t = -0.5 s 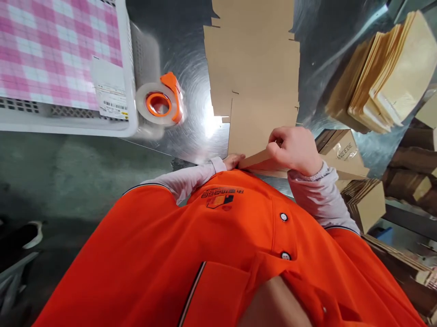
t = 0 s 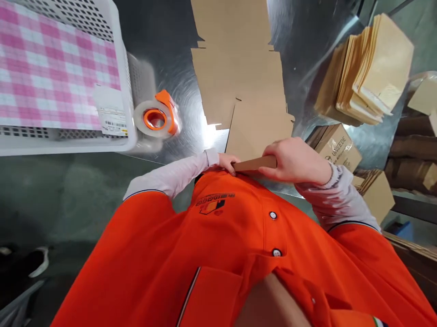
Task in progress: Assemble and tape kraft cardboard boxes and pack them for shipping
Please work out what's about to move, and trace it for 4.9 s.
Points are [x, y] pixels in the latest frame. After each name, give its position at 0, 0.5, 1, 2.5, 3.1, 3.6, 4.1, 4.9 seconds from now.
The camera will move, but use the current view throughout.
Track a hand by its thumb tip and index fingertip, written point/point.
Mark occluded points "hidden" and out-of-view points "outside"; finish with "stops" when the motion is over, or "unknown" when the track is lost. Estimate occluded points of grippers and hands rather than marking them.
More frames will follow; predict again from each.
kraft cardboard mailer box: [258, 138] [297, 115] [221, 105] [225, 120] [223, 133] [225, 139] stops
left hand: [234, 180]/[239, 175] [260, 148]/[252, 146] [230, 166]/[229, 162] [227, 165]/[224, 168] [225, 99]/[222, 90] [222, 102]/[221, 103] [226, 100]/[233, 98] [233, 110]/[234, 106]
right hand: [259, 167]/[265, 161] [329, 189]/[321, 177] [248, 170]/[247, 169] [230, 168]/[229, 168] [279, 120]/[281, 118] [273, 128]/[270, 130] [274, 130]/[274, 117] [268, 127]/[268, 122]

